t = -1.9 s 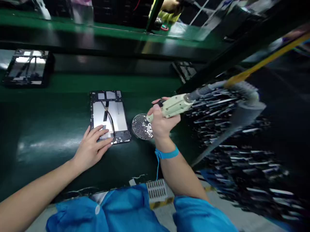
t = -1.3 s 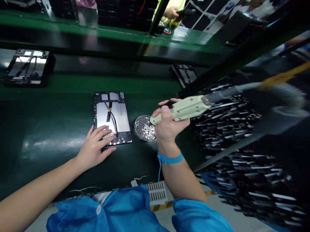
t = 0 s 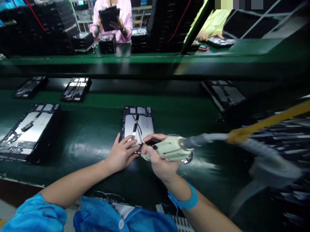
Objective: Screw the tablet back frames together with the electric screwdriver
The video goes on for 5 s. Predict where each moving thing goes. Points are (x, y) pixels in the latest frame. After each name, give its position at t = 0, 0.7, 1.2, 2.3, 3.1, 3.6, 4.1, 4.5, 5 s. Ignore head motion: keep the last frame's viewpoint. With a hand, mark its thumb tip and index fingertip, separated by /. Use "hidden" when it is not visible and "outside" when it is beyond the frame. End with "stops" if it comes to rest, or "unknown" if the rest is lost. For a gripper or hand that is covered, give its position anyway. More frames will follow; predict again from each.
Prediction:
pale green electric screwdriver: (170, 149) (231, 143) (214, 156) (230, 149) (195, 130) (193, 134) (205, 137) (202, 139) (213, 148)
tablet frame with silver panel: (138, 127) (120, 96) stops
tablet frame with silver panel: (224, 94) (224, 94) (226, 92) (172, 102) (145, 157) (145, 154) (147, 140) (146, 138) (142, 137)
left hand: (136, 153)/(140, 146) (147, 120)/(146, 119) (204, 102)/(197, 100) (150, 98)/(145, 93) (132, 173)/(138, 167) (130, 176)/(138, 175) (137, 163)/(142, 162) (136, 163)/(143, 161) (137, 161)/(144, 160)
right hand: (147, 145)/(151, 137) (205, 140)/(208, 135) (207, 158)/(209, 146) (216, 147)/(219, 140) (173, 130)/(178, 127) (172, 134)/(176, 130) (181, 134)/(184, 130) (177, 136)/(181, 133) (181, 141)/(187, 137)

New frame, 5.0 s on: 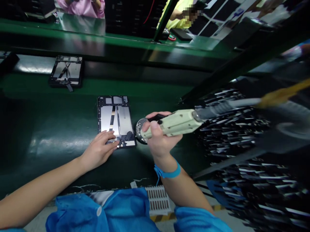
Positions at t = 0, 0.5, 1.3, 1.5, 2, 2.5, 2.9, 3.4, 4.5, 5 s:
pale green electric screwdriver: (175, 124) (147, 134) (172, 116) (167, 117) (165, 118) (145, 132) (139, 134) (158, 127) (163, 116) (160, 115)
tablet frame with silver panel: (116, 121) (111, 119) (116, 120) (116, 119) (116, 120) (108, 118) (107, 117) (109, 109) (88, 72) (88, 72)
left hand: (114, 147)/(120, 144) (114, 147)/(121, 143) (114, 148)/(119, 144) (114, 148)/(119, 144) (115, 148)/(119, 144) (117, 149)/(122, 137) (117, 149)/(122, 138) (117, 132)/(118, 124) outside outside
right hand: (151, 121)/(156, 116) (124, 135)/(128, 127) (153, 112)/(158, 110) (147, 115)/(152, 111) (146, 115)/(151, 112) (121, 134)/(127, 124) (117, 136)/(121, 126) (132, 126)/(139, 118) (142, 115)/(144, 115) (142, 116)/(143, 119)

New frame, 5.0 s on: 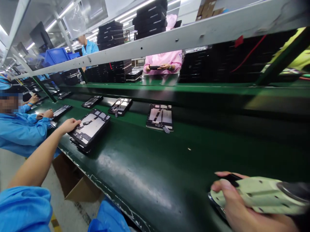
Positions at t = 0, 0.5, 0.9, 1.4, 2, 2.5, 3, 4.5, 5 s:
pale green electric screwdriver: (262, 195) (263, 199) (259, 196) (258, 196) (259, 196) (263, 200) (293, 208) (268, 211) (219, 198)
tablet frame with silver panel: (91, 126) (141, 151) (187, 189) (187, 189) (182, 186) (179, 185) (185, 169) (179, 166) (176, 163)
left hand: (84, 122)/(79, 125) (129, 146)/(124, 146) (155, 172)/(150, 172) (147, 187)/(151, 184) (155, 207)/(166, 213) (159, 213)/(168, 219) (171, 196)/(177, 197) (173, 195)/(178, 196) (174, 195)/(178, 196)
right hand: (219, 178)/(222, 184) (218, 178)/(221, 176) (218, 180)/(222, 176) (217, 181)/(223, 177) (216, 181)/(223, 177) (219, 180)/(225, 178) (239, 186)/(248, 184) (217, 187)/(230, 184) (186, 183)/(194, 178)

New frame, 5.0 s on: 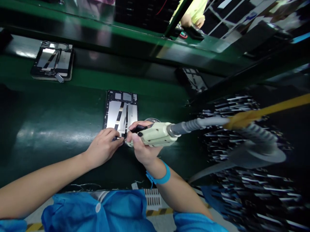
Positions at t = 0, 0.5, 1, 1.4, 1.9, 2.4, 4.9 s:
pale green electric screwdriver: (155, 135) (162, 135) (183, 112) (180, 108) (187, 108) (150, 135) (215, 136)
tablet frame with silver panel: (121, 115) (117, 116) (118, 118) (118, 118) (119, 118) (121, 116) (71, 62)
tablet frame with silver panel: (194, 80) (194, 80) (194, 80) (194, 80) (194, 80) (194, 80) (161, 78)
left hand: (121, 142)/(123, 141) (119, 143)/(122, 141) (118, 143)/(123, 140) (118, 143)/(123, 140) (119, 145)/(124, 138) (120, 146)/(124, 136) (143, 74)/(139, 70)
right hand: (131, 134)/(138, 126) (136, 131)/(144, 123) (159, 108)/(164, 105) (158, 105)/(164, 102) (163, 105)/(170, 102) (125, 134)/(132, 124) (180, 129)/(183, 125)

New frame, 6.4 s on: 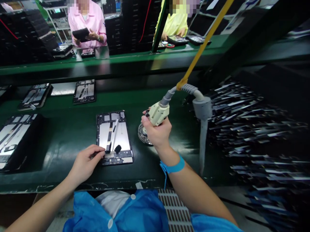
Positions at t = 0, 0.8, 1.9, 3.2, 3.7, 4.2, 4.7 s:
pale green electric screwdriver: (158, 113) (141, 102) stops
small circuit board with flex cable: (111, 153) (111, 158) (108, 158) (108, 159) (108, 160) (107, 166) (104, 170)
left hand: (103, 152)/(106, 152) (104, 166)/(108, 171) (96, 162)/(100, 166) (109, 160)/(110, 164) (109, 161)/(109, 164) (106, 168)/(107, 169) (103, 173)/(106, 171)
right hand: (143, 117)/(150, 109) (111, 145)/(110, 155) (120, 150)/(117, 150) (111, 159)/(108, 168) (111, 159)/(108, 167) (110, 166)/(104, 170) (109, 170)/(102, 170)

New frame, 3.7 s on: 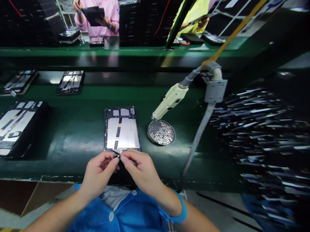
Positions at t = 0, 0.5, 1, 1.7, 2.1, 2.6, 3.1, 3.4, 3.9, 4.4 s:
small circuit board with flex cable: (118, 156) (118, 163) (116, 167) (116, 167) (116, 166) (117, 167) (117, 167) (116, 168) stops
left hand: (119, 158)/(118, 160) (117, 164)/(117, 166) (114, 170)/(118, 169) (114, 169)/(116, 168) (112, 168)/(116, 167) (114, 168)/(117, 168) (113, 168)/(116, 167) (114, 170)/(117, 168) stops
right hand: (122, 155)/(118, 163) (122, 164)/(116, 166) (121, 168)/(114, 167) (120, 168)/(116, 170) (121, 169)/(119, 172) (122, 168)/(119, 172) (122, 169)/(119, 172) (120, 169)/(118, 173) (121, 169)/(118, 173) (121, 172)/(118, 174)

